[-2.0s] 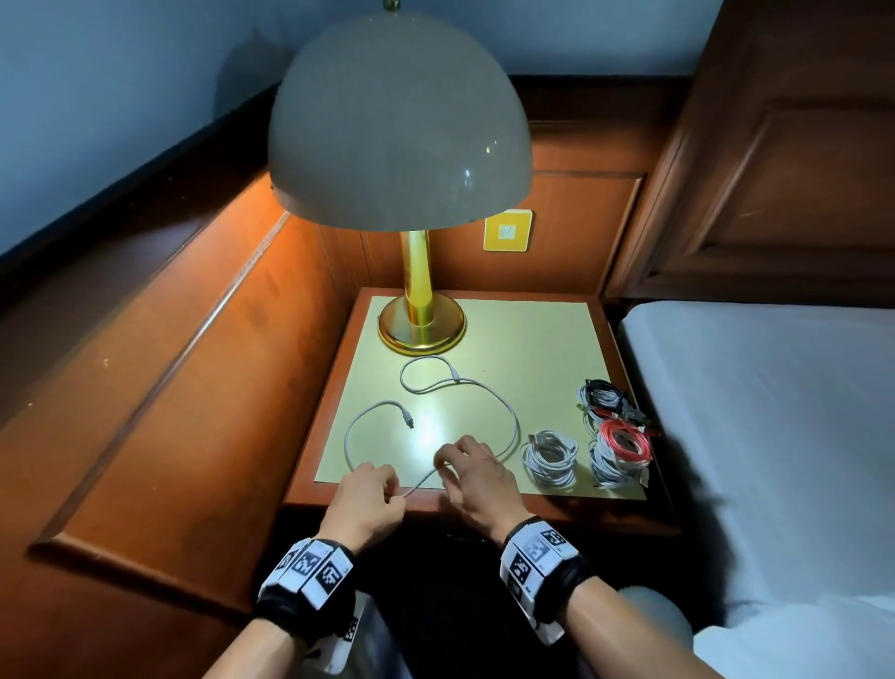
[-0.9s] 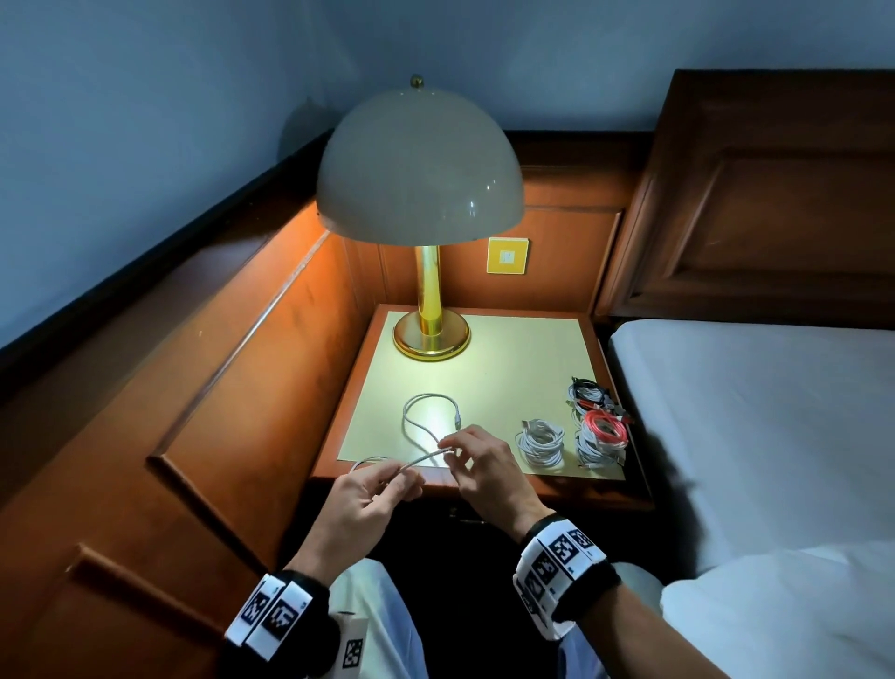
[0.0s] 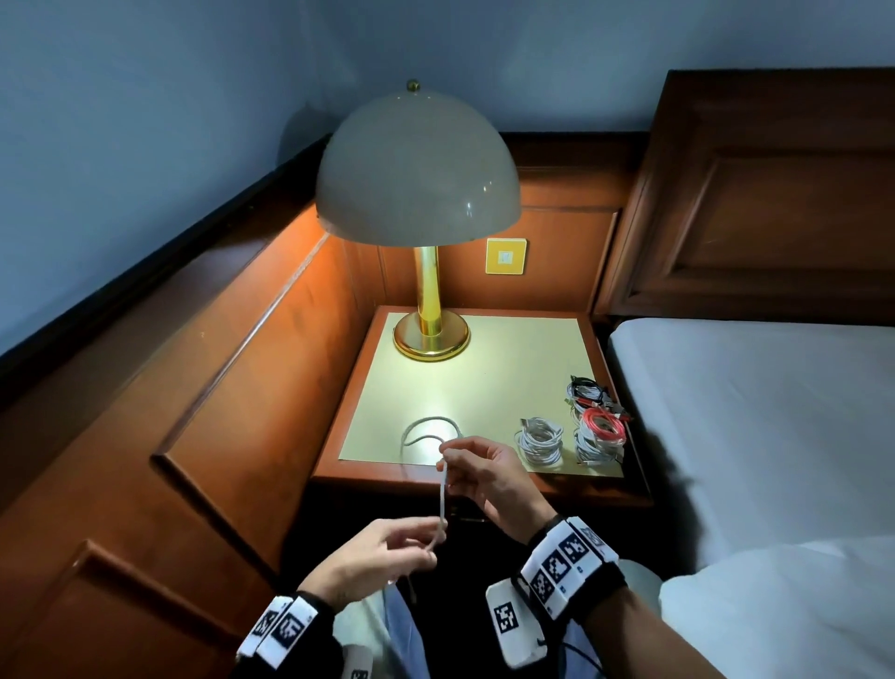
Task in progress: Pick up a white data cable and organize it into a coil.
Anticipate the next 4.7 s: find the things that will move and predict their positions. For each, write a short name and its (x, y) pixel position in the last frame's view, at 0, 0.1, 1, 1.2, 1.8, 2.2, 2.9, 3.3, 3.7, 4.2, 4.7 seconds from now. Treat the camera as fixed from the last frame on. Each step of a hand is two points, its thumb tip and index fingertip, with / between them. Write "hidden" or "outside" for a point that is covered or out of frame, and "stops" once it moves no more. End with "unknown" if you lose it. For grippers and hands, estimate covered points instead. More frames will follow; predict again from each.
white data cable: (442, 483) (433, 487) (461, 464) (459, 473) (474, 471) (490, 509) (500, 510) (511, 496) (504, 507) (501, 519) (495, 524)
left hand: (437, 562)/(452, 525) (418, 534)/(446, 497) (463, 477)/(476, 477) (454, 489)/(466, 491) (461, 461)/(448, 429) (479, 472)/(489, 473) (501, 495)/(508, 509) (502, 513)/(509, 526) (489, 499)/(489, 497) (495, 486)/(493, 490) (488, 482)/(490, 488)
right hand: (446, 454)/(441, 452) (453, 456)/(449, 452) (507, 462)/(509, 450) (521, 469)/(503, 449) (517, 479)/(498, 476) (508, 484)/(492, 485) (506, 475)/(480, 470) (511, 477)/(498, 476) (510, 506)/(498, 528) (500, 506)/(477, 514) (492, 505)/(469, 513)

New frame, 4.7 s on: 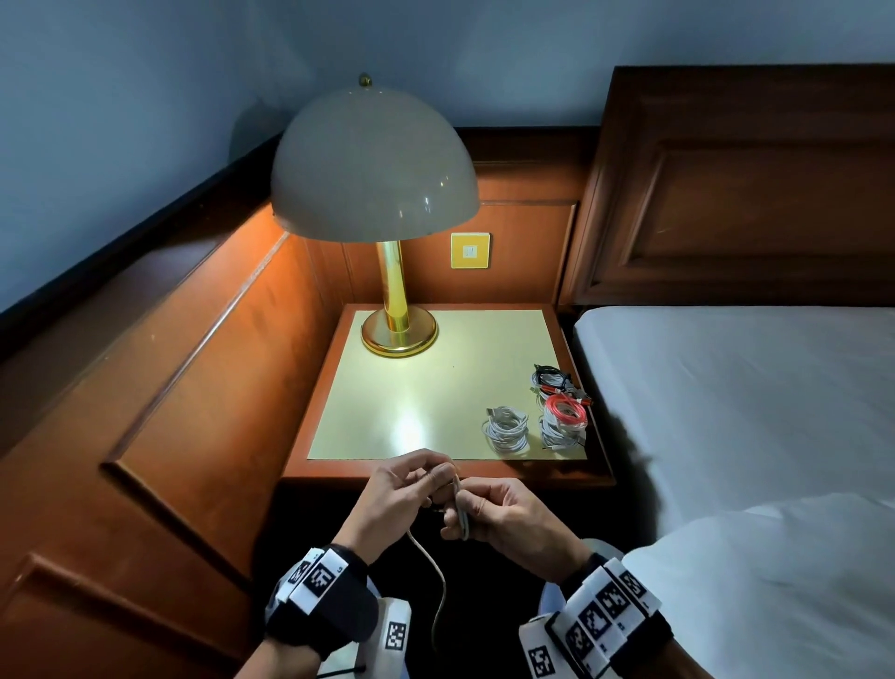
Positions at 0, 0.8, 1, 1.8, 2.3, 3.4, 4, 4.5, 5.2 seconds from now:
white data cable: (459, 510) (477, 448) (465, 450) (469, 501) (466, 481) (477, 501) (478, 456) (486, 456) (479, 510)
left hand: (450, 469)/(454, 476) (460, 484)/(469, 489) (458, 472)/(459, 470) (464, 458)/(453, 468) (468, 471)/(474, 483) (471, 461)/(459, 458) (469, 480)/(478, 477) (466, 490)/(482, 477) (465, 467)/(464, 467)
right hand: (455, 492)/(434, 501) (476, 429)/(461, 424) (463, 457)/(455, 466) (464, 482)/(444, 500) (468, 458)/(439, 463) (477, 487)/(455, 502) (482, 440)/(460, 431) (484, 472)/(485, 480) (478, 490)/(452, 506)

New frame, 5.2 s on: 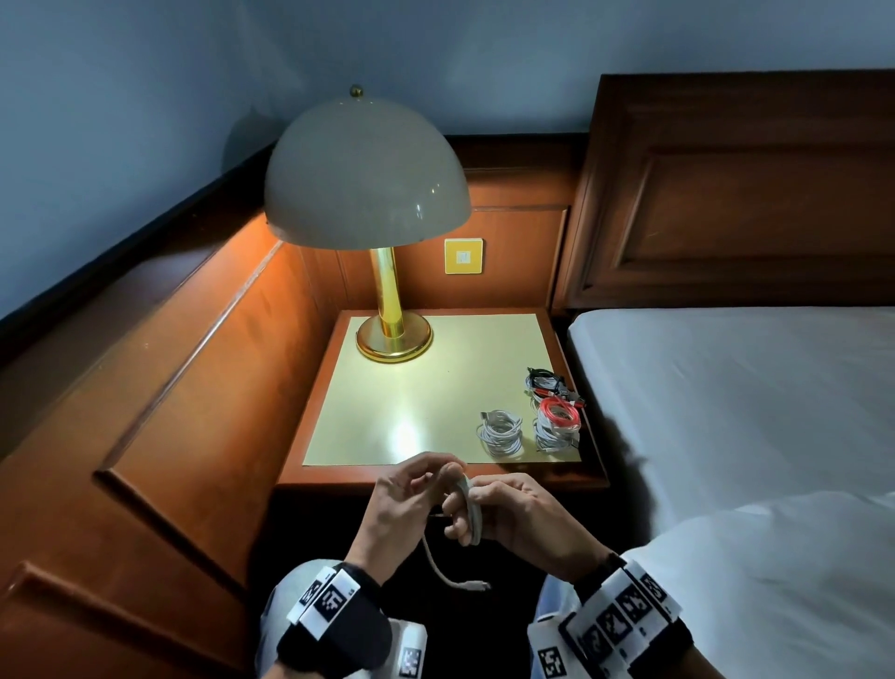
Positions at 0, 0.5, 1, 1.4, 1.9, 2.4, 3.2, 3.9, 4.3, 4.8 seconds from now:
white data cable: (471, 512) (482, 454) (490, 460) (492, 469) (488, 488) (481, 500) (471, 481) (474, 496) (473, 501) (484, 512)
left hand: (457, 470)/(457, 470) (473, 501)/(477, 480) (467, 493)/(486, 493) (480, 500)/(461, 491) (466, 499)/(470, 470) (465, 490)/(476, 479) (446, 468)/(452, 460) (454, 478)/(462, 475) (459, 477)/(463, 482) (467, 495)/(476, 492)
right hand: (469, 493)/(445, 509) (486, 440)/(464, 434) (480, 459)/(465, 455) (488, 471)/(461, 457) (504, 468)/(461, 466) (499, 470)/(469, 485) (501, 476)/(478, 473) (481, 483)/(470, 463) (473, 474)/(469, 465) (470, 477)/(478, 455)

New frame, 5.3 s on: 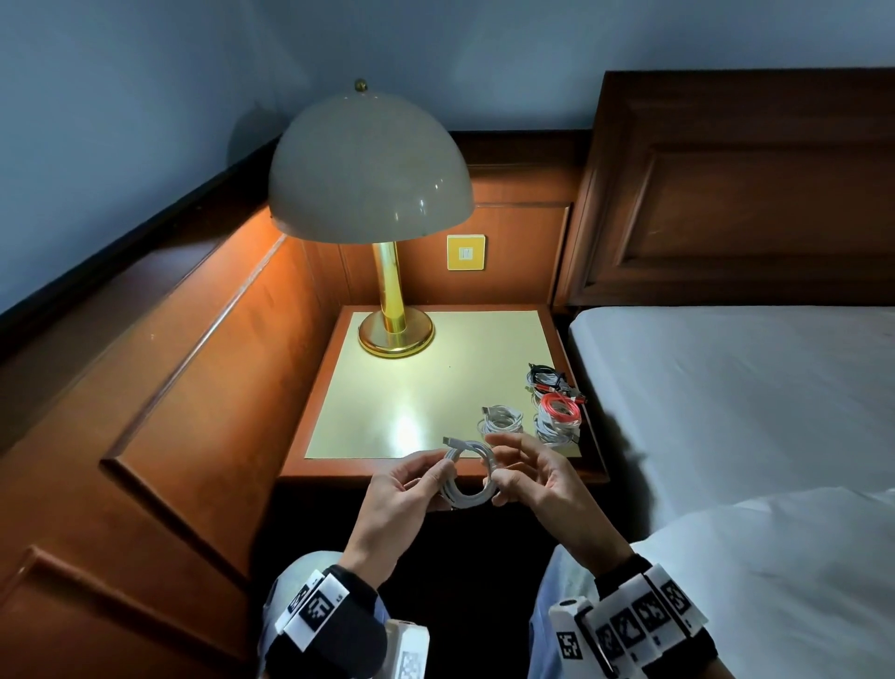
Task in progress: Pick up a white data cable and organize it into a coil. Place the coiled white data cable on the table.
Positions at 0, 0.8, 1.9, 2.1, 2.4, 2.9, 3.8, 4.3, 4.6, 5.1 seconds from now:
white data cable: (468, 473) (478, 465) (463, 472) (464, 464) (487, 439) (502, 409) stops
left hand: (449, 464)/(458, 453) (461, 469)/(464, 445) (447, 464)/(447, 446) (448, 458)/(449, 439) (480, 454)/(474, 423) (501, 432)/(495, 392) (499, 431)/(484, 394) (476, 466)/(465, 426) (465, 509)/(453, 465) (460, 549)/(445, 503)
right hand: (495, 472)/(484, 440) (485, 487)/(486, 437) (479, 471)/(484, 440) (487, 468)/(486, 439) (505, 437)/(503, 427) (523, 404)/(520, 397) (526, 415)/(529, 393) (527, 443)/(526, 425) (505, 478)/(513, 450) (494, 499)/(506, 458)

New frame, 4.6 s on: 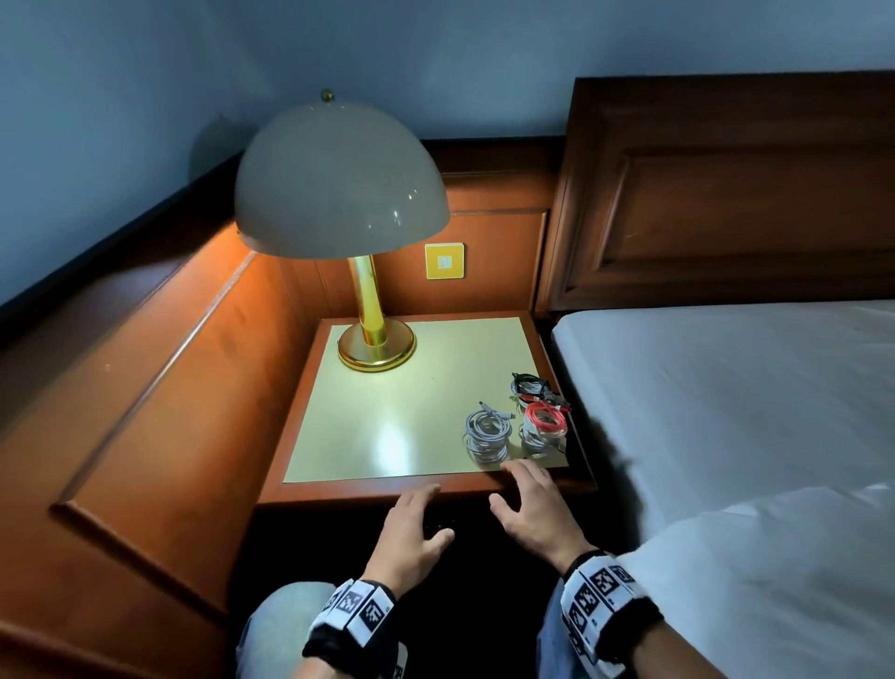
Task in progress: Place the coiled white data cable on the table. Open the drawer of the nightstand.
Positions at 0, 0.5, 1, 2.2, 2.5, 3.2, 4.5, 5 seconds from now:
wooden nightstand drawer: (427, 521) (427, 521) (427, 519) (422, 555) (423, 572) (419, 597) (446, 591) (446, 591)
left hand: (451, 530)/(438, 483) (448, 570)/(432, 521) (440, 563)/(426, 538) (431, 611)/(440, 594) (433, 637)/(440, 628) (441, 678)/(431, 674) (514, 436)/(475, 403) (507, 435)/(480, 409)
right hand: (492, 495)/(499, 464) (481, 516)/(492, 473) (484, 520)/(495, 482) (488, 520)/(495, 477) (489, 522)/(495, 474) (492, 522)/(495, 473) (534, 423)/(557, 408) (539, 426)/(551, 429)

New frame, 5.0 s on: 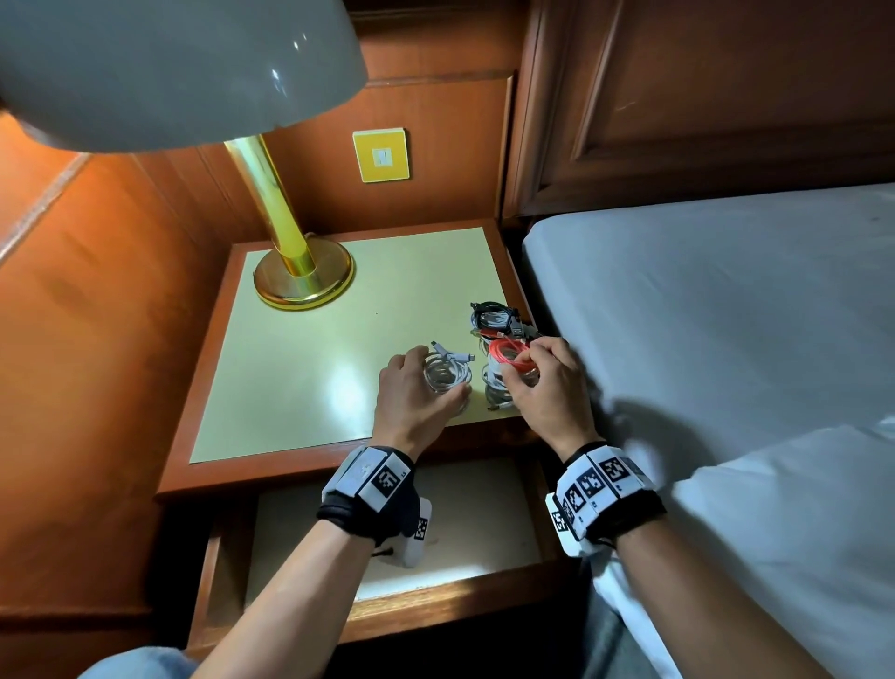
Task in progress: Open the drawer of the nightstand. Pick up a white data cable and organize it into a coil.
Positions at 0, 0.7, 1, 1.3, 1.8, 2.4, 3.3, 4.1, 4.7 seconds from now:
white data cable: (446, 368) (428, 369) (398, 380) (360, 414) (371, 419) (421, 390) (407, 408) (370, 512) (412, 506)
coiled red cable: (510, 353) (511, 349) (484, 367) (467, 386) (501, 362) (510, 356) stops
left hand: (465, 385)/(430, 353) (446, 384)/(407, 340) (417, 399)/(375, 353) (379, 441)/(334, 390) (391, 443)/(349, 394) (439, 408)/(402, 361) (431, 430)/(393, 373) (342, 482)/(346, 484) (345, 497)/(346, 534)
right hand: (505, 370)/(519, 372) (518, 366)/(522, 366) (494, 386)/(498, 386) (475, 403)/(480, 404) (511, 381)/(514, 380) (520, 373)/(521, 369) (499, 392)/(496, 381) (391, 505)/(403, 500) (432, 468)/(418, 474)

